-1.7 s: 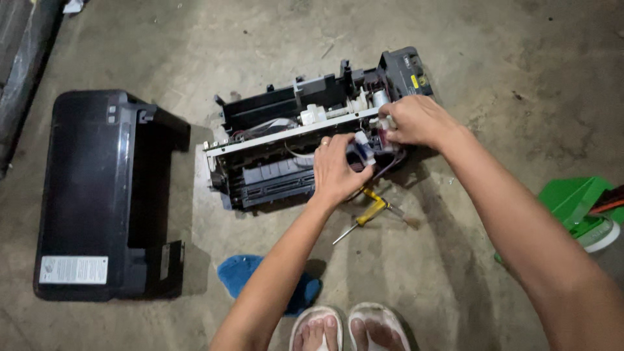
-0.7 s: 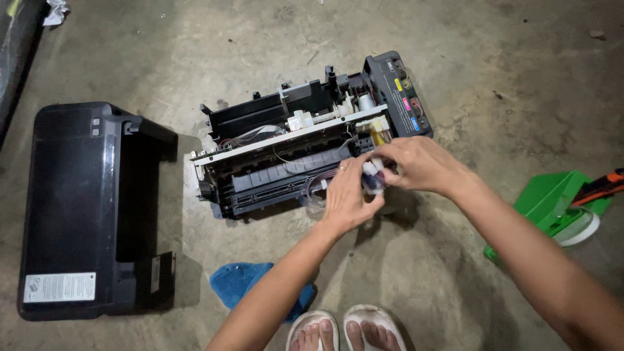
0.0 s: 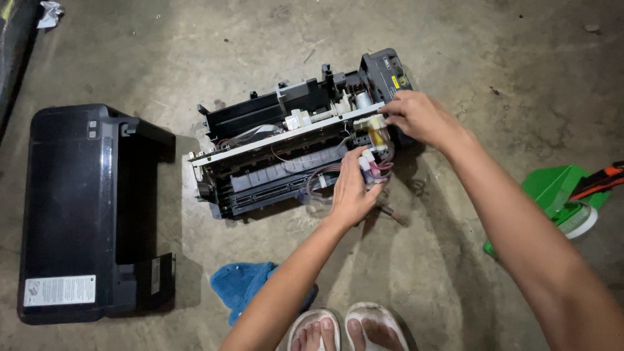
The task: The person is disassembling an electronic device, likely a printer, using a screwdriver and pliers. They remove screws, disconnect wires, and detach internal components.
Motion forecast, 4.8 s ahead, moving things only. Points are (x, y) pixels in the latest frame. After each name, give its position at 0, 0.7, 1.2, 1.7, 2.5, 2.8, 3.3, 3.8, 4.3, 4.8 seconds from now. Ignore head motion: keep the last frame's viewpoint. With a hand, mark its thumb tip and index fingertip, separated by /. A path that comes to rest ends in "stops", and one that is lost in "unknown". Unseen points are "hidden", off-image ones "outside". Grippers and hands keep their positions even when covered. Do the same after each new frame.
bunch of ink dampers with tubes: (371, 167) (369, 165) (369, 165) (368, 167) (366, 164) (367, 163) (367, 164) (366, 163) (368, 163) (379, 149)
left hand: (380, 183)/(365, 147) (380, 182)/(363, 143) (382, 182)/(363, 143) (379, 182)/(363, 144) (381, 181)/(361, 142) (381, 179)/(361, 141) (379, 179)/(361, 140) (378, 180)/(361, 142) (379, 179)/(362, 141) (383, 172)/(370, 130)
right hand: (388, 122)/(383, 111) (386, 128)/(375, 116) (385, 123)/(378, 115) (385, 126)/(382, 120) (374, 122)/(377, 115) (376, 122)/(377, 114) (375, 122)/(378, 113) (375, 122)/(376, 113) (385, 120)/(382, 114) (394, 129)/(394, 121)

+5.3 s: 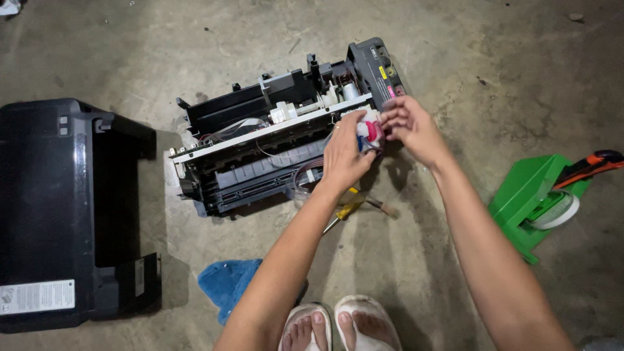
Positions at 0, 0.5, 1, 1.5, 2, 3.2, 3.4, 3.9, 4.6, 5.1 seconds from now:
bunch of ink dampers with tubes: (370, 132) (370, 133) (371, 135) (351, 155) (346, 159) (355, 163) (361, 175) (342, 192) (312, 195) (327, 181)
yellow and black paintbrush: (371, 202) (371, 202) (371, 202) (371, 202) (371, 202) (371, 202) (369, 199) (363, 193) (357, 188) (393, 187)
yellow-handled screwdriver: (342, 214) (342, 214) (342, 214) (342, 214) (342, 214) (342, 214) (342, 214) (342, 214) (342, 214) (360, 223)
left hand: (372, 151)/(363, 113) (371, 151)/(364, 113) (371, 153)/(368, 114) (365, 169)/(340, 131) (360, 173)/(334, 136) (370, 179)/(347, 138) (366, 193)/(355, 153) (357, 206)/(338, 169) (323, 205)/(307, 176) (337, 194)/(318, 159)
right hand: (392, 132)/(385, 107) (387, 140)/(382, 111) (387, 142)/(384, 104) (393, 120)/(387, 106) (382, 119)/(369, 105) (388, 139)/(386, 123) (379, 166)/(374, 148) (357, 184)/(352, 167) (359, 187)/(368, 182) (388, 185)/(388, 180)

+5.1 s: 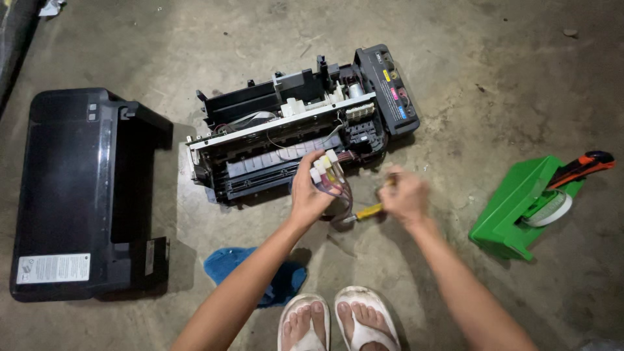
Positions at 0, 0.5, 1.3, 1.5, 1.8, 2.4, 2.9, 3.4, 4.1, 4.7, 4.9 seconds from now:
yellow and black paintbrush: (392, 182) (367, 134) (382, 135) (386, 132) (382, 133) (372, 138) (390, 130) (395, 116) (374, 114) (392, 111) (389, 112)
yellow-handled screwdriver: (360, 214) (379, 234) stops
left hand: (338, 186)/(321, 152) (340, 181)/(323, 148) (341, 182)/(326, 149) (343, 182)/(327, 149) (344, 183)/(327, 151) (344, 182)/(328, 150) (341, 185)/(327, 152) (343, 184)/(327, 151) (345, 182)/(329, 149) (344, 179)/(331, 148) (347, 176)/(333, 145)
right hand: (388, 183)/(388, 179) (375, 133)/(370, 129) (385, 135)/(380, 131) (382, 135)/(379, 131) (378, 133)/(376, 129) (374, 138)/(372, 134) (385, 129)/(385, 125) (384, 114)/(388, 115) (372, 111)/(377, 111) (384, 109)/(391, 116) (384, 111)/(388, 114)

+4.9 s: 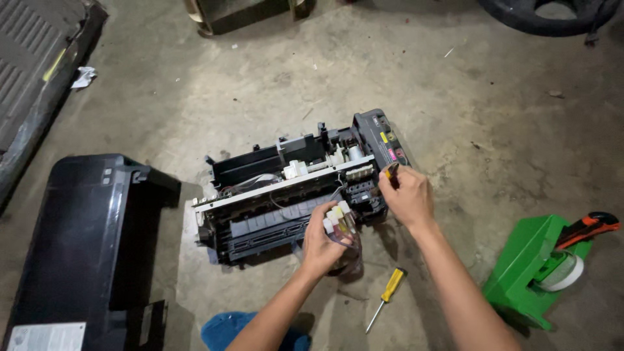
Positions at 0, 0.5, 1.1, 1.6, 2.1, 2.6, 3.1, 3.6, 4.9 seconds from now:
yellow and black paintbrush: (389, 175) (376, 177) (384, 176) (376, 178) (369, 167) (404, 186) (412, 194) (405, 199) (400, 194)
right hand: (384, 172)/(388, 174) (368, 176)/(372, 178) (381, 167)/(381, 176) (378, 170)/(380, 171) (363, 170)/(370, 167) (401, 183)/(405, 189) (412, 186)/(411, 192) (397, 199)/(399, 198) (402, 181)/(402, 191)

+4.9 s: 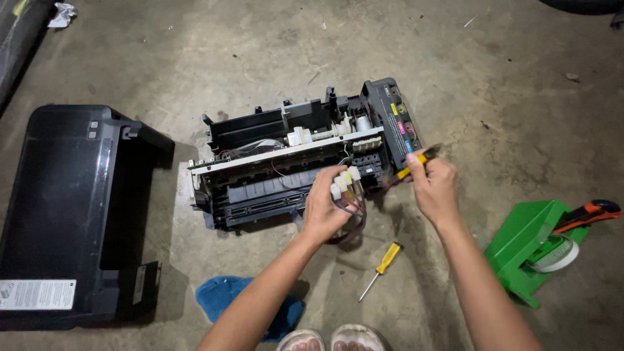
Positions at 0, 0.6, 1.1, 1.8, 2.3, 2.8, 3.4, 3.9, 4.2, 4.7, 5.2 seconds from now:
bunch of ink dampers with tubes: (347, 187) (346, 189) (346, 187) (344, 187) (345, 188) (346, 187) (336, 185) stops
yellow and black paintbrush: (409, 170) (427, 166) (405, 168) (399, 159) (410, 158) (398, 166) (382, 197) (387, 225) (379, 214) (372, 216) (411, 185)
left hand: (353, 199)/(343, 168) (353, 201)/(343, 170) (352, 202)/(342, 169) (349, 199)/(341, 168) (350, 200)/(341, 168) (352, 199)/(342, 168) (345, 197)/(330, 167) stops
right hand: (413, 156)/(411, 166) (428, 157)/(424, 163) (409, 154)/(404, 164) (408, 143)/(402, 152) (412, 145)/(407, 161) (405, 152)/(398, 159) (378, 198)/(378, 191) (381, 222)/(378, 211) (372, 223)/(368, 211) (364, 216)/(359, 208) (402, 180)/(402, 174)

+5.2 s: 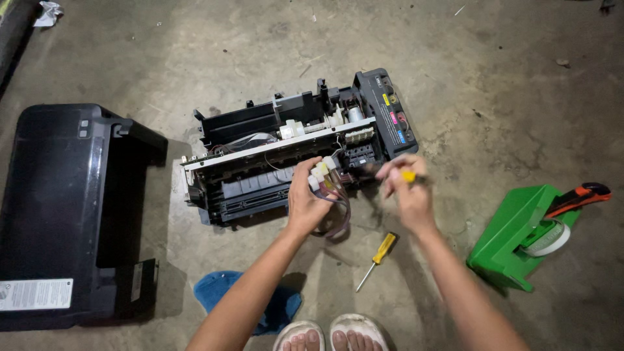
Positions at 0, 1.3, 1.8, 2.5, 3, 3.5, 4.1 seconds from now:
yellow and black paintbrush: (402, 175) (403, 151) (421, 153) (381, 149) (381, 159) (386, 160) (391, 152)
left hand: (336, 189)/(318, 159) (334, 191)/(318, 160) (336, 191)/(319, 160) (336, 191)/(319, 160) (335, 192)/(318, 161) (336, 198)/(322, 168) (331, 201)/(318, 170)
right hand: (393, 170)/(393, 164) (395, 143)/(383, 149) (411, 147)/(409, 145) (375, 146)/(373, 144) (374, 158)/(376, 156) (379, 153)/(374, 152) (383, 159)/(382, 152)

